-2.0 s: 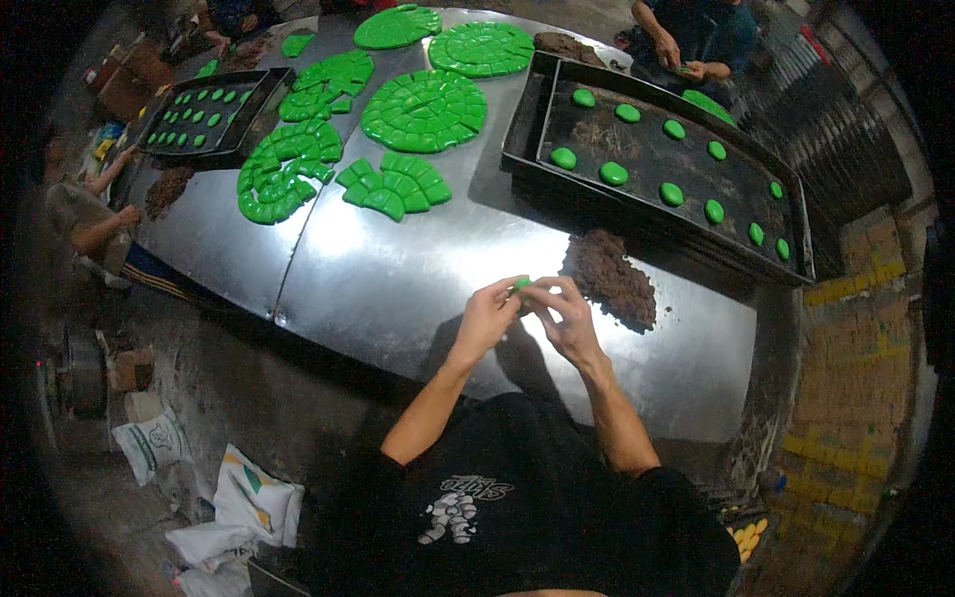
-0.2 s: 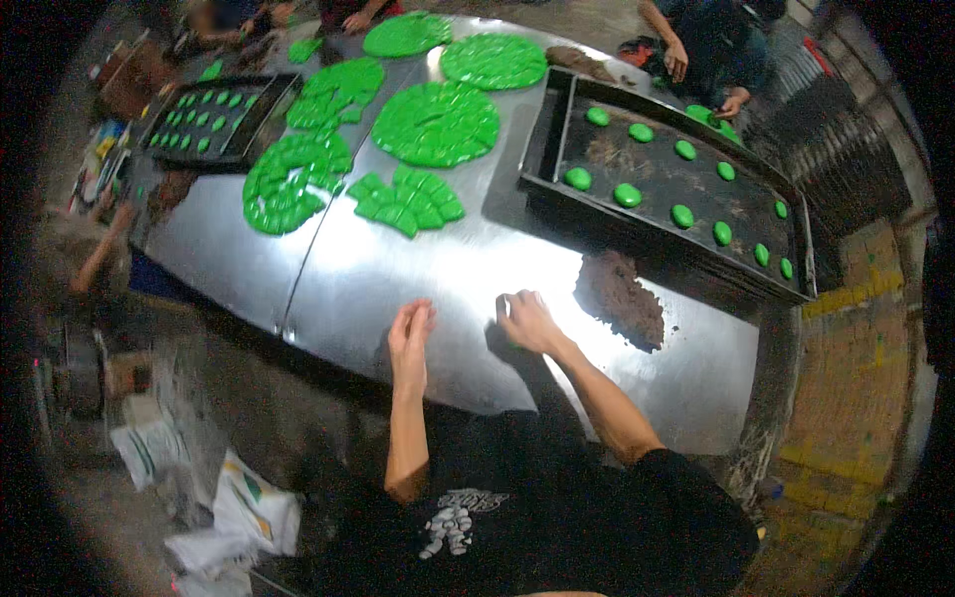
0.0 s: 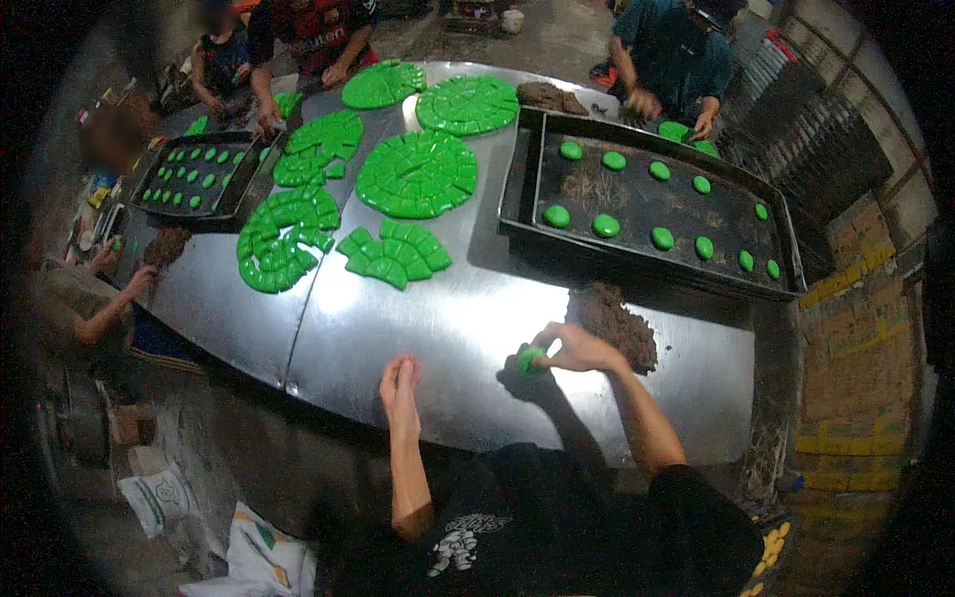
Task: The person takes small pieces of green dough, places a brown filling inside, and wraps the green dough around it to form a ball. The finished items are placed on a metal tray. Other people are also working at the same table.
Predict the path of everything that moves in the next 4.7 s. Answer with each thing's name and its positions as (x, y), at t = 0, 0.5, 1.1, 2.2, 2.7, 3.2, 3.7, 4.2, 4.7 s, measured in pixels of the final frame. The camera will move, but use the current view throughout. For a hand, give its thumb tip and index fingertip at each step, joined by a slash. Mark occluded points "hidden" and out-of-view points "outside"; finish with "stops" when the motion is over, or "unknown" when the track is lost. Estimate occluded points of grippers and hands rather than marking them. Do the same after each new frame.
green dough piece: (530, 360) (570, 182) (562, 177) stops
green dough piece: hidden hidden (371, 299) (499, 359) (568, 339) (566, 323) (560, 342) (514, 346) (501, 367)
left hand: (407, 364)/(411, 358) (372, 295)/(358, 287) (387, 294)/(375, 289) (501, 356)/(502, 352) (570, 331)/(572, 333) (564, 313)/(568, 310) (556, 337)/(560, 315) (499, 342)/(510, 335) (490, 352)/(482, 338)
right hand: (537, 362)/(538, 348) (565, 184)/(566, 173) (530, 359)/(524, 353) (606, 306)/(607, 295) (583, 337)/(584, 323) (586, 338)/(593, 305) (570, 339)/(569, 321) (518, 352)/(519, 338) (512, 361)/(512, 355)

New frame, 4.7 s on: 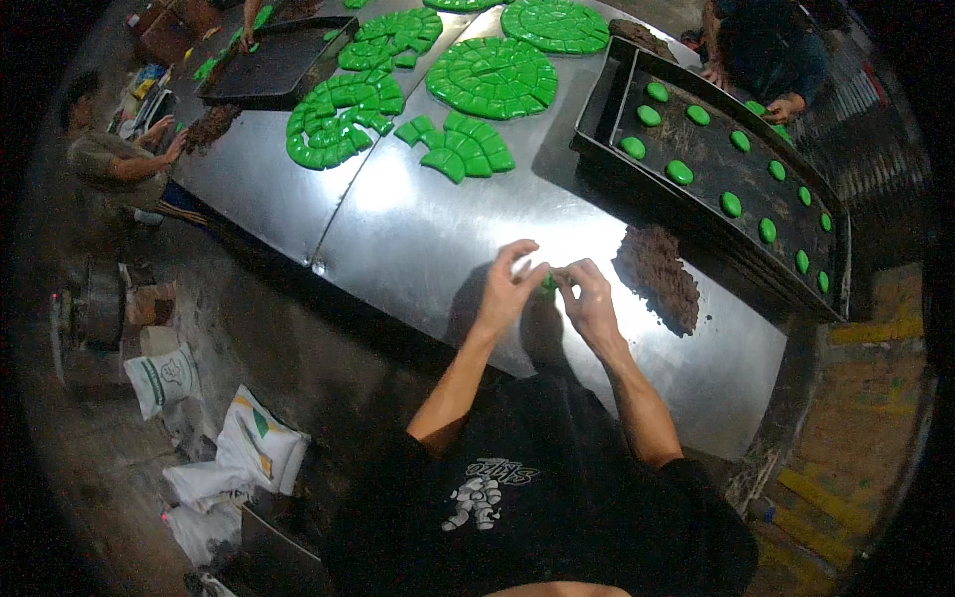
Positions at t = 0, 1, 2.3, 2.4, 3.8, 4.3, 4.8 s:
green dough piece: (548, 282) (580, 269) (739, 169) stops
green dough piece: (434, 160) (432, 149) (569, 303) (568, 303) (580, 272) (571, 262) (576, 254)
left hand: (540, 263)/(534, 247) (453, 160)/(435, 154) (560, 310)/(558, 301) (560, 306)/(561, 299) (577, 275)/(582, 258) (578, 270)/(569, 250) (565, 264)/(565, 246)
right hand: (558, 280)/(560, 274) (590, 276)/(591, 260) (673, 278)/(678, 259) (672, 273)/(677, 257) (590, 285)/(589, 264) (580, 282)/(579, 257) (580, 267)/(578, 255)

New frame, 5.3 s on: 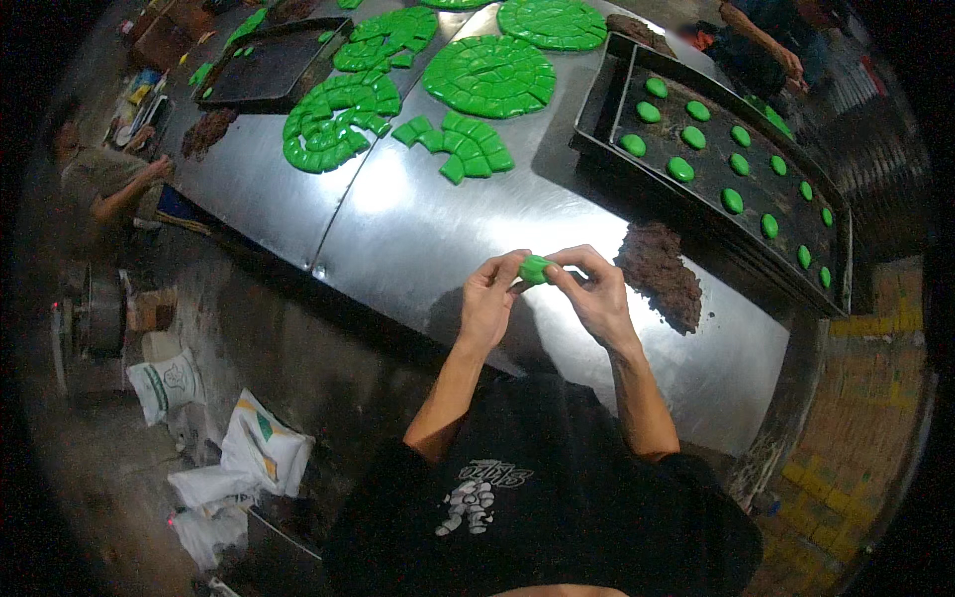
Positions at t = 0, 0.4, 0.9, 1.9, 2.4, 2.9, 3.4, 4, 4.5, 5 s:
green dough piece: (534, 269) (545, 291) (673, 254) (821, 209) (806, 221) stops
green dough piece: (452, 170) (452, 170) (452, 170) (450, 238) (565, 240) (565, 300) (576, 274) (616, 275) (590, 277) (572, 273)
left hand: (507, 260)/(522, 259) (344, 321)/(362, 325) (342, 280)/(340, 280) (438, 245)/(425, 235) (543, 245)/(535, 230) (562, 301)/(558, 296) (575, 273)/(570, 270) (611, 267)/(614, 266) (589, 275)/(596, 260) (564, 255)/(573, 258)
right hand: (551, 272)/(550, 263) (551, 286)/(552, 280) (513, 258)/(522, 242) (816, 209)/(823, 212) (704, 232)/(705, 219) (659, 276)/(662, 258) (673, 266)/(674, 258) (628, 294)/(630, 265) (602, 290)/(603, 267) (575, 280)/(578, 264)

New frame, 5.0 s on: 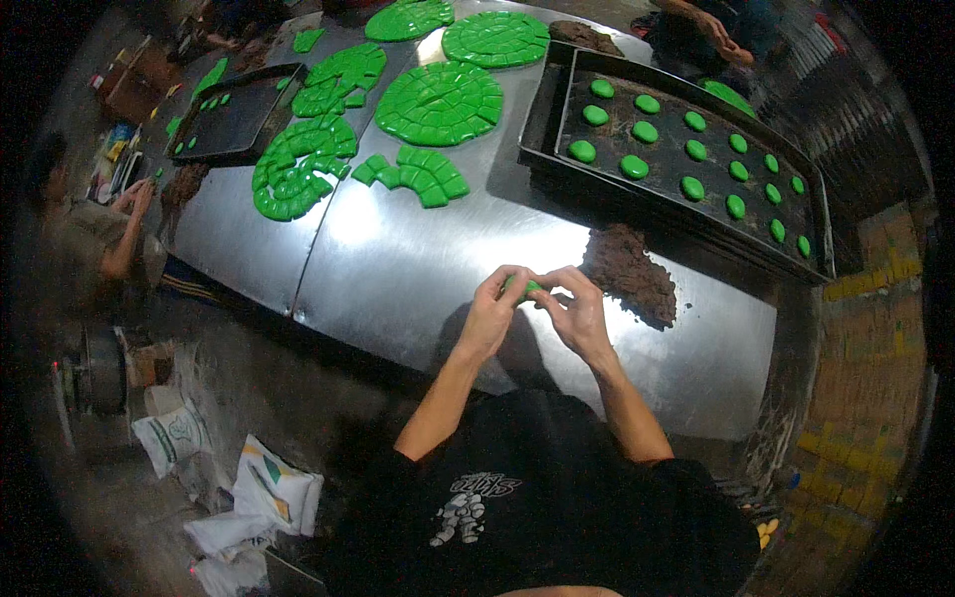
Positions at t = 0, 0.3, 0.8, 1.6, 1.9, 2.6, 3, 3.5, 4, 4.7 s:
green dough piece: (530, 290) (520, 290) (521, 309) (519, 314) (540, 318) (555, 205) (553, 145) stops
green dough piece: (364, 173) (364, 173) (364, 173) (365, 180) (368, 173) (412, 262) (460, 258) (542, 317) (502, 308) (586, 293)
left hand: (519, 273)/(530, 274) (512, 277)/(517, 273) (454, 284)/(456, 276) (362, 187)/(361, 186) (370, 175)/(356, 167) (410, 265)/(410, 258) (450, 263)/(455, 253) (539, 316)/(536, 314) (501, 304)/(505, 301) (580, 271)/(586, 279)
right hand: (534, 295)/(535, 279) (528, 292)/(529, 283) (528, 305)/(531, 302) (520, 316)/(521, 299) (543, 325)/(544, 309) (559, 215)/(560, 201) (549, 172)/(554, 158) (583, 299)/(589, 283) (606, 278)/(608, 263) (606, 279)/(605, 268)

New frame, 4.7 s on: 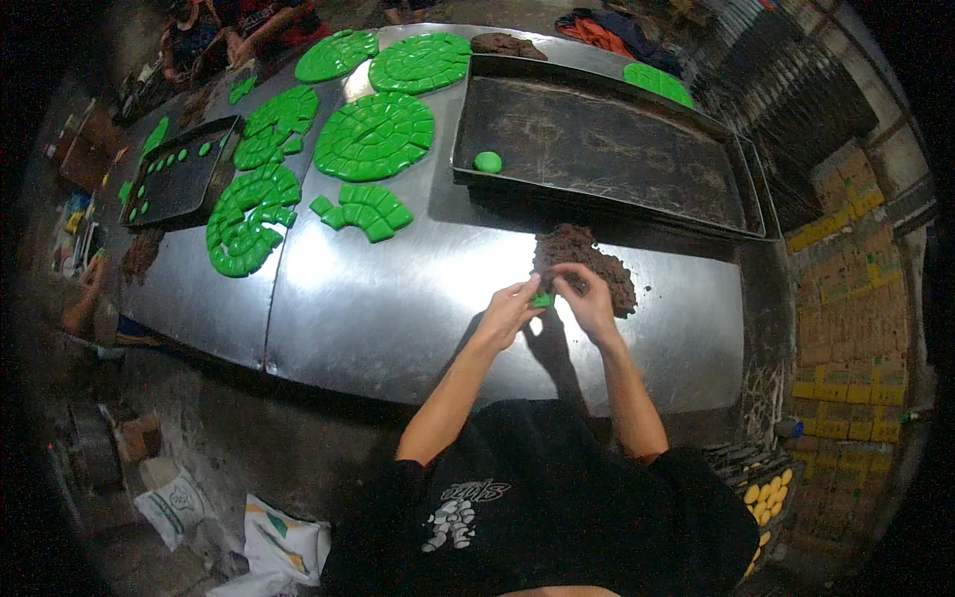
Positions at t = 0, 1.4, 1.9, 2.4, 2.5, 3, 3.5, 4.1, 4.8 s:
green dough piece: (540, 297) (560, 283) (529, 287) (472, 310) (467, 320) (491, 273) (514, 226) (545, 169) (545, 169)
green dough piece: hidden hidden hidden (374, 232) (374, 232) (374, 232) (380, 224) (384, 321) (503, 327)
left hand: (532, 277)/(541, 284) (550, 288)/(553, 268) (516, 274)/(530, 273) (470, 292)/(470, 289) (438, 299)/(435, 292) (379, 296)/(376, 291) (392, 223)/(374, 222) (389, 319)/(377, 311) (505, 325)/(504, 316)
right hand: (559, 280)/(557, 269) (561, 285)/(565, 273) (537, 288)/(539, 275) (484, 304)/(484, 295) (480, 313)/(480, 308) (441, 292)/(454, 279) (517, 239)/(518, 224) (490, 368)/(473, 353) (534, 318)/(532, 306)

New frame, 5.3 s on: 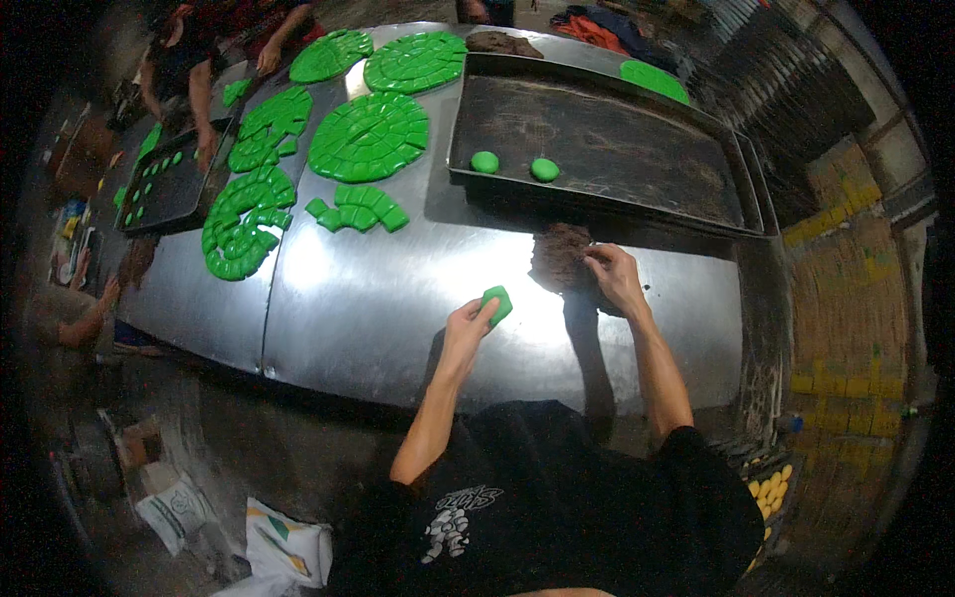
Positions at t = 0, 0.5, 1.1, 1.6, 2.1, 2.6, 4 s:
green dough piece: (495, 304) (514, 297) (503, 301) (485, 300) (481, 299) (598, 179) (598, 179)
green dough piece: (316, 207) (316, 207) (316, 207) (316, 207) (316, 207) (316, 207) (495, 293)
left hand: (497, 301)/(499, 301) (507, 291)/(517, 285) (499, 304)/(504, 287) (469, 298)/(475, 290) (464, 304)/(465, 296) (391, 320)/(393, 313) (485, 307)/(485, 293)
right hand: (588, 262)/(587, 252) (540, 306)/(536, 275) (517, 310)/(514, 291) (495, 301)/(496, 287) (477, 308)/(476, 295) (481, 263)/(496, 257) (498, 312)/(498, 295)

